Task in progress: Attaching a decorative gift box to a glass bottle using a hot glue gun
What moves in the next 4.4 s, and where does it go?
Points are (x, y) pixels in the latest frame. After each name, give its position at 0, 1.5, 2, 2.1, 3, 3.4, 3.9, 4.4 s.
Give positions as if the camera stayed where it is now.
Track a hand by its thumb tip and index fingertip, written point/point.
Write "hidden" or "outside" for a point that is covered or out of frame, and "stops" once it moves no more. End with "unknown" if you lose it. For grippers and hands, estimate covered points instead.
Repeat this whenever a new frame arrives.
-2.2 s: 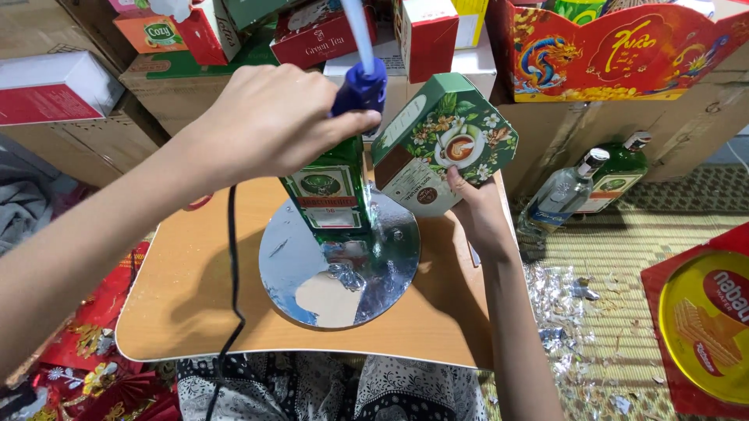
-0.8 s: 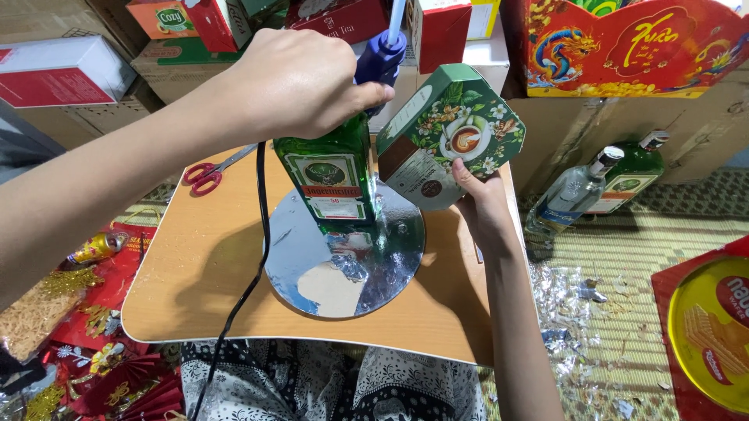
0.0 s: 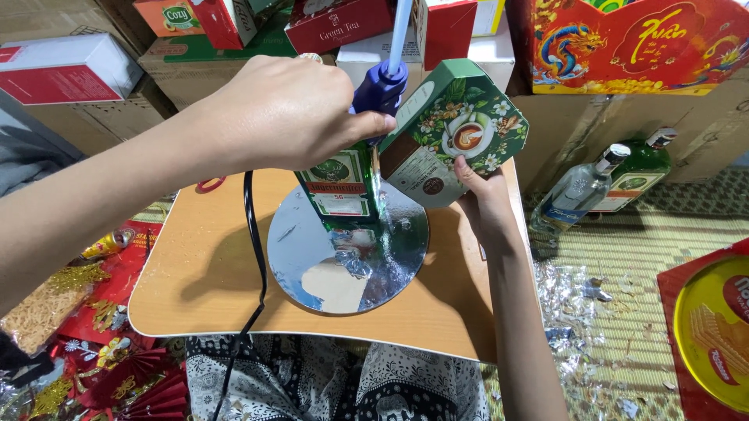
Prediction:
blue hot glue gun: (378, 94) (242, 96) (238, 112) (235, 115) (134, 212) (143, 224) stops
green octagonal floral gift box: (453, 134) (458, 120) (459, 118) (458, 118) (472, 111) (466, 107) (474, 106) (474, 101)
left hand: (382, 119)/(316, 137) (252, 128)/(217, 175) (251, 139)/(209, 189) (245, 145)/(212, 188) (124, 241)/(105, 227) (121, 257)/(116, 226) stops
right hand: (458, 161)/(456, 142) (463, 163)/(476, 131) (461, 162)/(474, 130) (460, 164)/(473, 129) (470, 158)/(490, 113) (462, 154)/(480, 106) (467, 152)/(487, 104) (471, 150)/(490, 110)

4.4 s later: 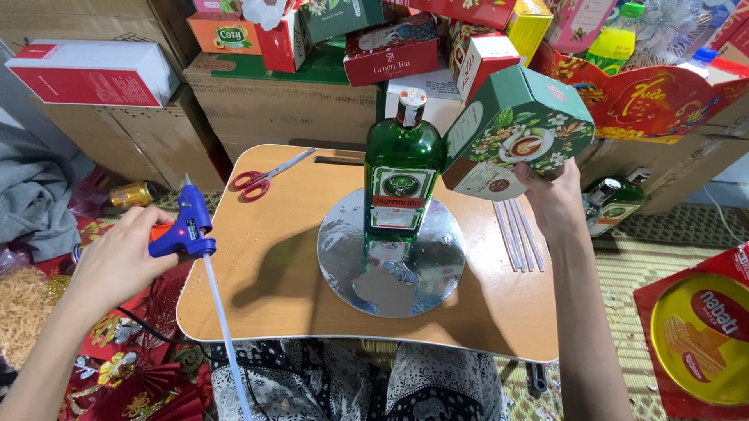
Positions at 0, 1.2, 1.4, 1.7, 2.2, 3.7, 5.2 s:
blue hot glue gun: (190, 227) (219, 226) (220, 228) (222, 229) (228, 231) (249, 257) (249, 252)
left hand: (169, 260)/(165, 227) (205, 254)/(195, 225) (203, 257)/(196, 225) (207, 258)/(199, 227) (209, 261)/(204, 229) (235, 281)/(233, 256) (266, 263)/(259, 224)

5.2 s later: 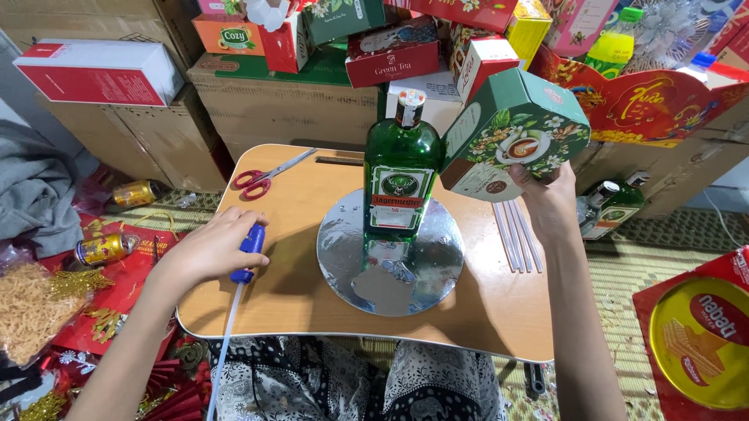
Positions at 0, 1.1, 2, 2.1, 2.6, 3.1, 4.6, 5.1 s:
blue hot glue gun: (249, 250) (236, 259) stops
left hand: (266, 261)/(260, 223) (499, 153)/(502, 43) (483, 144)/(478, 92) stops
right hand: (511, 165)/(532, 139) (511, 174)/(527, 144) (517, 173)/(524, 148) (529, 173)/(529, 145) (535, 180)/(531, 152) (512, 182)/(520, 160) (501, 207)/(516, 168) (506, 206)/(516, 168)

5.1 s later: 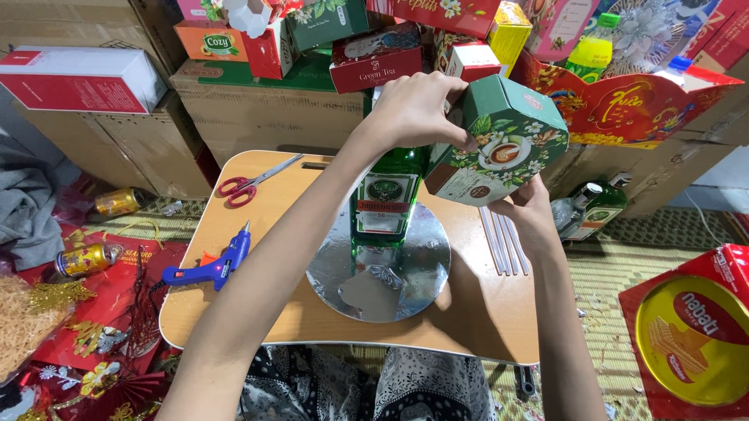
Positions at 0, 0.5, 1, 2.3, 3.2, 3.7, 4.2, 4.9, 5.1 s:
left hand: (468, 151)/(461, 91) (465, 149)/(459, 92) (468, 150)/(462, 101) (419, 136)/(424, 130) (387, 215)/(395, 203) (407, 185)/(417, 178) (444, 112)/(478, 76) (403, 110)/(423, 65) (355, 117)/(364, 79)
right hand: (492, 208)/(501, 170) (529, 212)/(534, 203) (421, 231)/(442, 215) (485, 190)/(506, 182) (489, 192)/(505, 180) (486, 195)/(504, 178) (488, 200)/(499, 183) stops

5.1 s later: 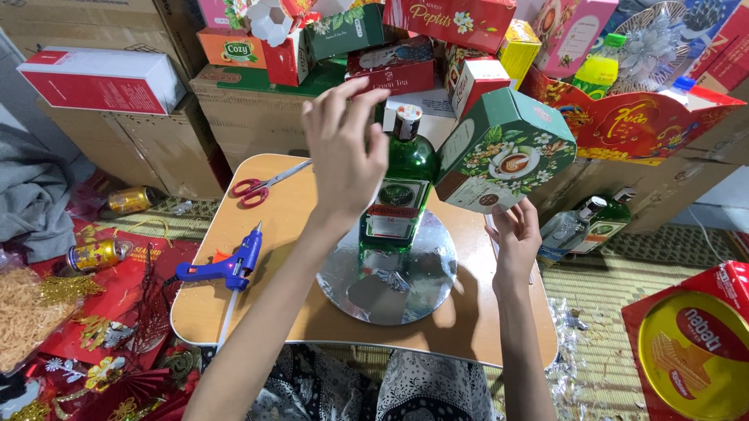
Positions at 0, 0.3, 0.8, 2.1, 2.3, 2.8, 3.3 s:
left hand: (374, 125)/(384, 90) (322, 153)/(333, 131) (321, 166)/(325, 150) (420, 142)/(405, 103) (419, 137)/(411, 98) (417, 143)/(407, 91) (411, 151)/(406, 102)

